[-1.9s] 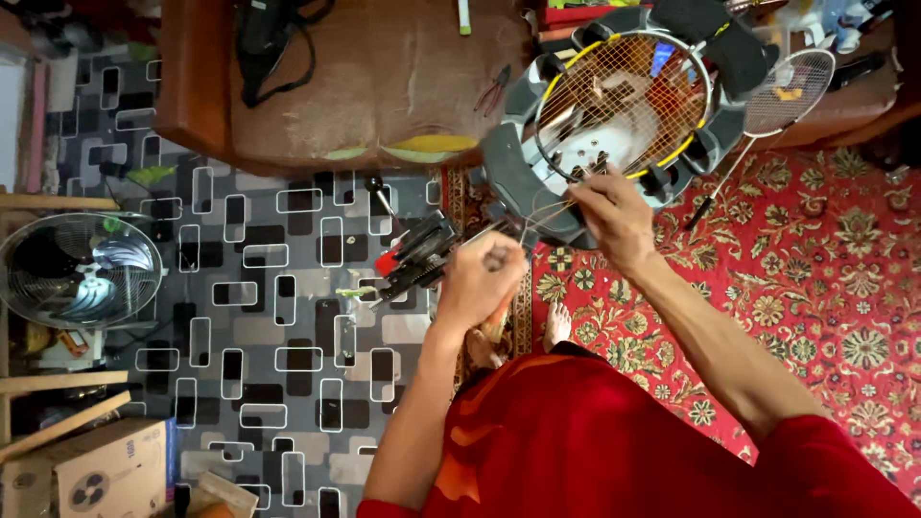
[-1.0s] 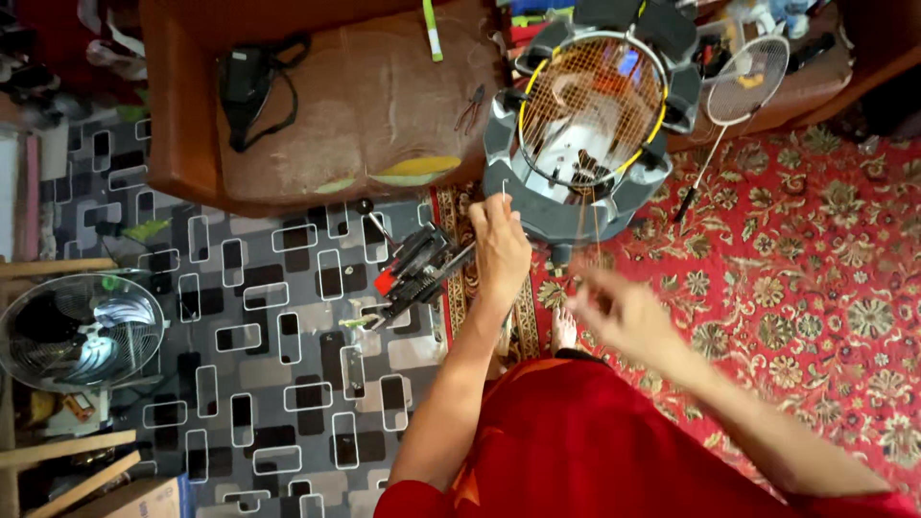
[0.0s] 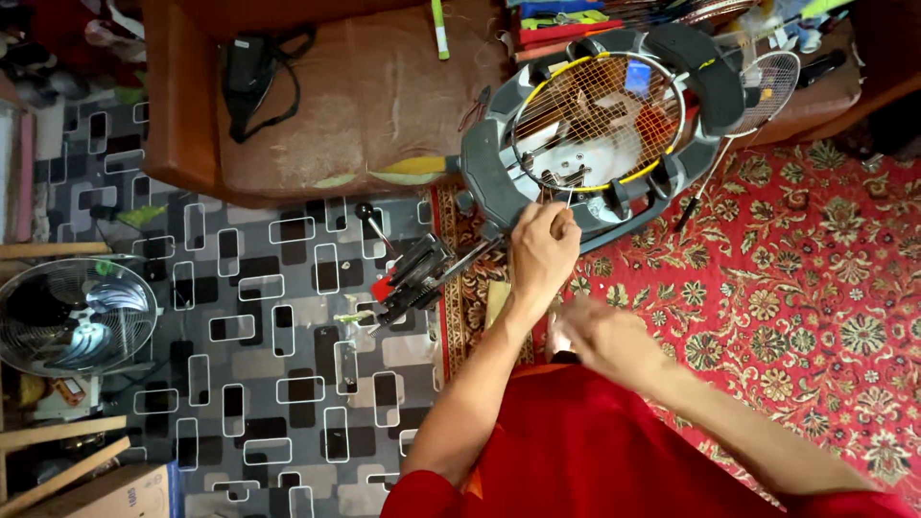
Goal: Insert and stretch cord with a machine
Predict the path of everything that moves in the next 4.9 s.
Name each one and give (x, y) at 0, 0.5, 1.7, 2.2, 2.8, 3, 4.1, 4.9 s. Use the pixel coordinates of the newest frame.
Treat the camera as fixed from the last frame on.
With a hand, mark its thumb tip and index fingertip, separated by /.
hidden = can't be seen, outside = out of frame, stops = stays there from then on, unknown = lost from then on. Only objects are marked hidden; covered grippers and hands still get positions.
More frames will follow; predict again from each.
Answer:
orange-handled awl: (558, 224) (548, 218) (571, 243) (576, 237) (552, 245) (526, 282) (509, 253) (512, 244)
thin orange racket string: (567, 201) (555, 191) (546, 187) (558, 188) (561, 191) (557, 220) (565, 248) (543, 218)
left hand: (568, 227)/(568, 214) (555, 224)/(553, 214) (568, 213)/(563, 210) (570, 204)/(564, 205) (550, 204)/(548, 200) (539, 250)/(543, 245) (514, 252)/(517, 246) (512, 220)/(507, 210)
right hand: (564, 325)/(559, 321) (565, 183)/(570, 176) (567, 187)/(569, 168) (575, 188)/(568, 174) (574, 191)/(580, 164) (570, 215)/(572, 196) (520, 343)/(525, 337) (602, 194)/(605, 183)

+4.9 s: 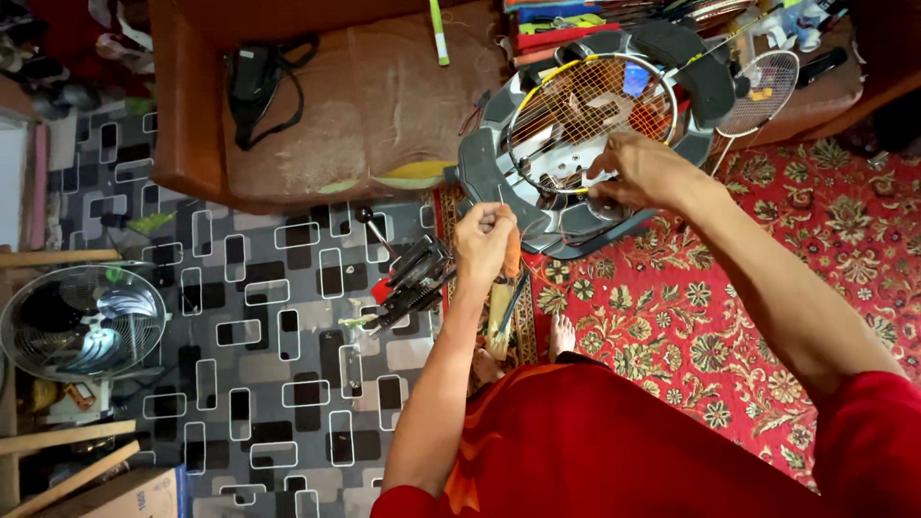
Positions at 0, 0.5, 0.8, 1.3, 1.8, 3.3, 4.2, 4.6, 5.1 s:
orange-handled awl: (511, 243) (573, 243) (586, 247) (600, 235) (604, 229) (507, 315) (600, 169) (648, 93) (648, 93)
thin orange racket string: (541, 217) (555, 194) (562, 198) (577, 192) (596, 196) (569, 249) hidden hidden hidden
left hand: (510, 220)/(506, 210) (571, 210)/(571, 205) (585, 219)/(573, 215) (597, 206)/(581, 207) (596, 201)/(580, 205) (519, 317)/(518, 303) (555, 224)/(528, 197) (577, 220)/(532, 199) (534, 258)/(515, 239)
right hand: (599, 193)/(602, 182) (581, 188)/(588, 179) (585, 174)/(591, 176) (580, 175)/(580, 170) (612, 208)/(606, 196) (540, 328)/(543, 327) (641, 220)/(643, 220) (629, 193)/(645, 179) (619, 268)/(600, 280)

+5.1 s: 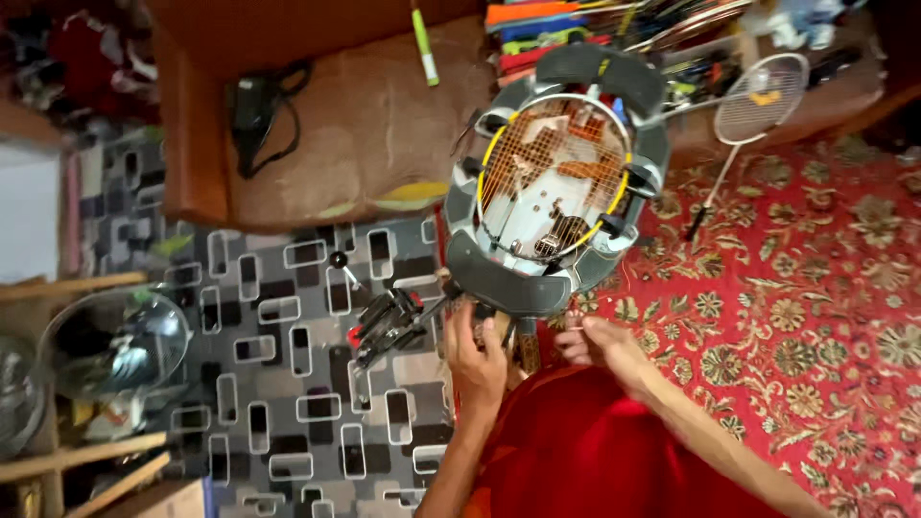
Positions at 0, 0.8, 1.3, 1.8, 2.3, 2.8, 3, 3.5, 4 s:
left hand: (487, 315)/(467, 297) (478, 312)/(503, 330) (519, 318)/(503, 312) (518, 322)/(513, 318) (510, 323)/(531, 336) (536, 330)/(512, 326) (497, 322)/(534, 345) (507, 321)/(517, 324) (519, 326)/(519, 333)
right hand: (584, 313)/(568, 323) (570, 320)/(583, 319) (619, 306)/(597, 315) (616, 311)/(609, 317) (605, 318)/(616, 315) (626, 309)/(605, 321) (602, 319)/(612, 310) (603, 317)/(607, 314) (629, 301)/(609, 329)

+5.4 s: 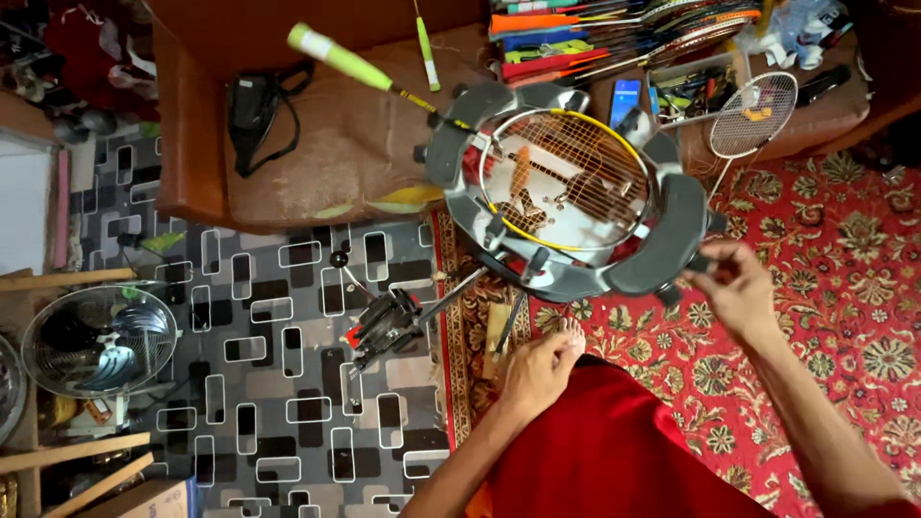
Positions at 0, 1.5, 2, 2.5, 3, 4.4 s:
left hand: (575, 350)/(573, 342) (475, 309)/(473, 309) (469, 302)/(481, 323) (460, 301)/(481, 326) (460, 293)/(482, 324) (466, 304)/(474, 315)
right hand: (691, 278)/(704, 255) (559, 331)/(545, 334) (547, 329)/(556, 330) (545, 328)/(565, 327) (547, 326)/(554, 331) (565, 330)/(553, 338)

